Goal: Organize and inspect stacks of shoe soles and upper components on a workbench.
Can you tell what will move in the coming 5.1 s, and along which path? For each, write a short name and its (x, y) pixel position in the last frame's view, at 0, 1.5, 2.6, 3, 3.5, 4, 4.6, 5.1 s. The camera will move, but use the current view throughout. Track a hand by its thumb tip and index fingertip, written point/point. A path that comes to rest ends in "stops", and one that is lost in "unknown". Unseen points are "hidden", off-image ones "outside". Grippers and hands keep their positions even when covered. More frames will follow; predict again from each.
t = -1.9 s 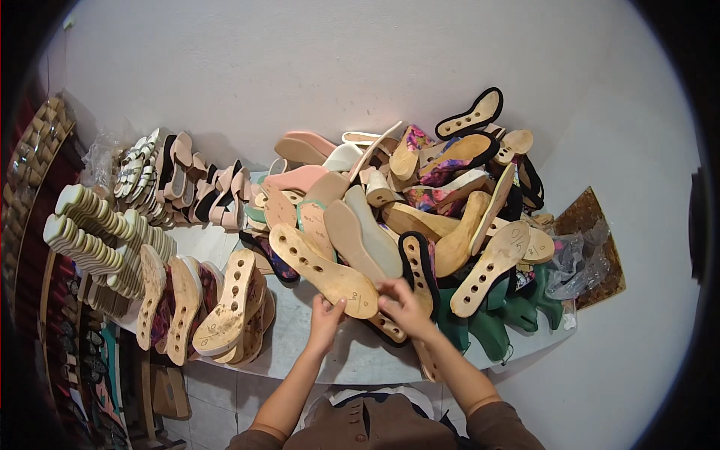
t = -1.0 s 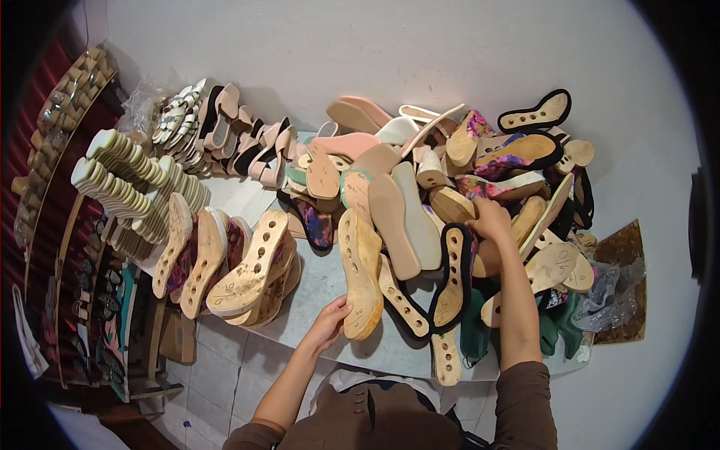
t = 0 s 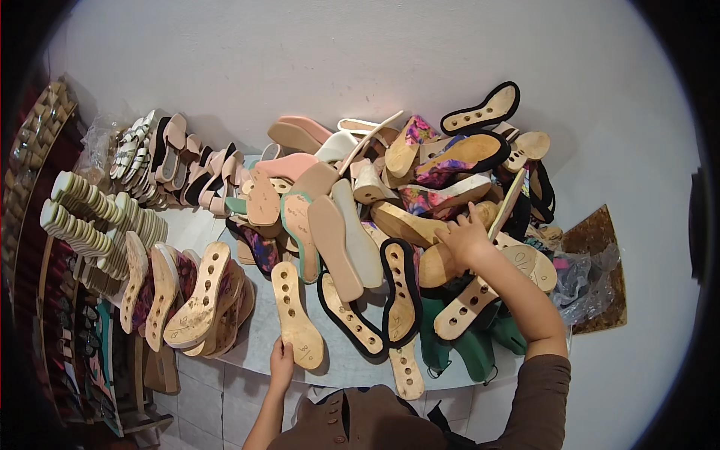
light wooden sole with holes: (296, 315) (299, 314) (299, 320) (296, 319) (297, 317) (296, 314) (293, 319) (286, 328)
tan wooden wedge sole with holes: (456, 246) (306, 320) (300, 325) (288, 328) (285, 327) (281, 327) (276, 332) (252, 333)
left hand: (291, 342)/(290, 334) (292, 327)/(289, 314) (293, 330)/(286, 306) (289, 326)/(283, 299) (307, 337)/(276, 309) (315, 340)/(277, 308) (286, 341)/(275, 315) (278, 344)/(276, 327)
right hand: (457, 263)/(445, 233) (339, 305)/(319, 300) (342, 305)/(333, 298) (335, 309)/(327, 302) (331, 319)/(329, 310) (311, 343)/(341, 318) (309, 345)/(336, 319) (284, 355)/(315, 327)

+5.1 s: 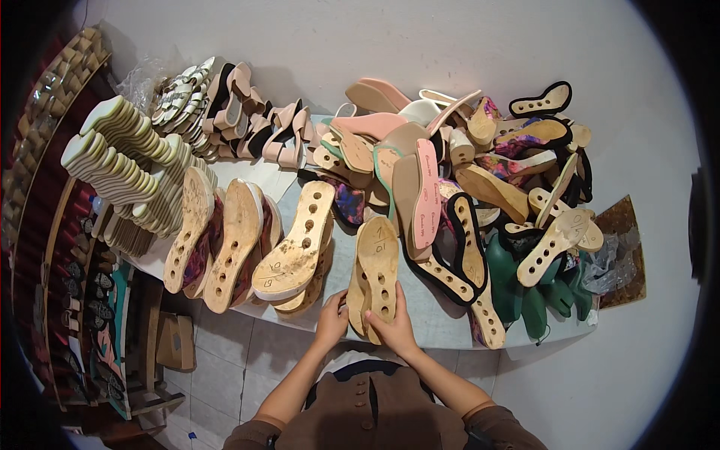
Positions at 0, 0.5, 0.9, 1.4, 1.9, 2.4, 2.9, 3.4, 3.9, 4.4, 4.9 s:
light wooden sole with holes: (357, 289) (350, 284) (356, 283) (364, 282) (371, 280) (371, 265) (371, 251) (376, 248) (381, 255) (388, 265) (388, 265)
tan wooden wedge sole with holes: (379, 273) (369, 272) (364, 274) (359, 268) (358, 273) (355, 272) (355, 274) (358, 273) (361, 271) stops
left hand: (346, 307)/(345, 288) (346, 295)/(343, 283) (348, 294)/(350, 279) (350, 296)/(348, 279) (337, 281)/(337, 267) (335, 277)/(347, 273) (341, 281)/(349, 273) (341, 279)/(347, 269) (367, 291)/(365, 281) (467, 223)/(460, 218) (451, 213)/(446, 212)
right hand: (368, 313)/(396, 283) (367, 304)/(392, 279) (366, 306)/(383, 281) (355, 309)/(373, 284) (375, 295)/(383, 278) (363, 291)/(365, 277) (368, 289)/(368, 273) (373, 289)/(373, 276) (395, 291)/(396, 272) (483, 186)/(487, 169) (487, 188)/(489, 176)

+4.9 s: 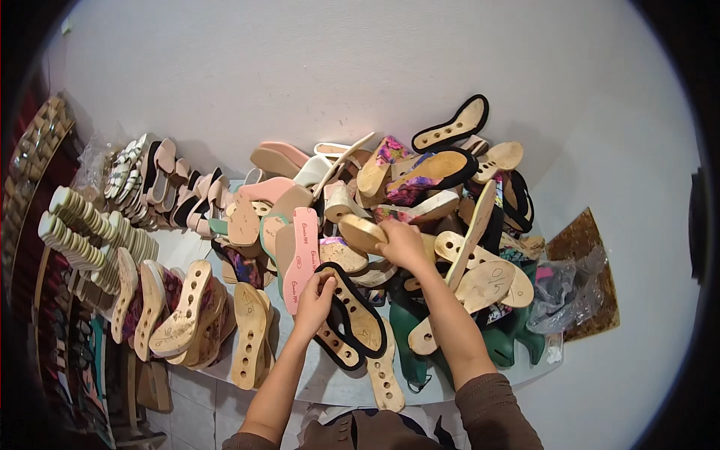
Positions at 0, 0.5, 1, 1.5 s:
thick stained wooden wedge sole: (385, 241) (348, 278) (333, 305) (307, 338)
left hand: (330, 279)/(332, 276) (314, 291)/(329, 279) (317, 345)/(313, 307) (285, 374)/(286, 337)
right hand: (378, 245)/(382, 230) (364, 308)/(356, 304) (354, 307)/(356, 278) (304, 315)/(310, 292)

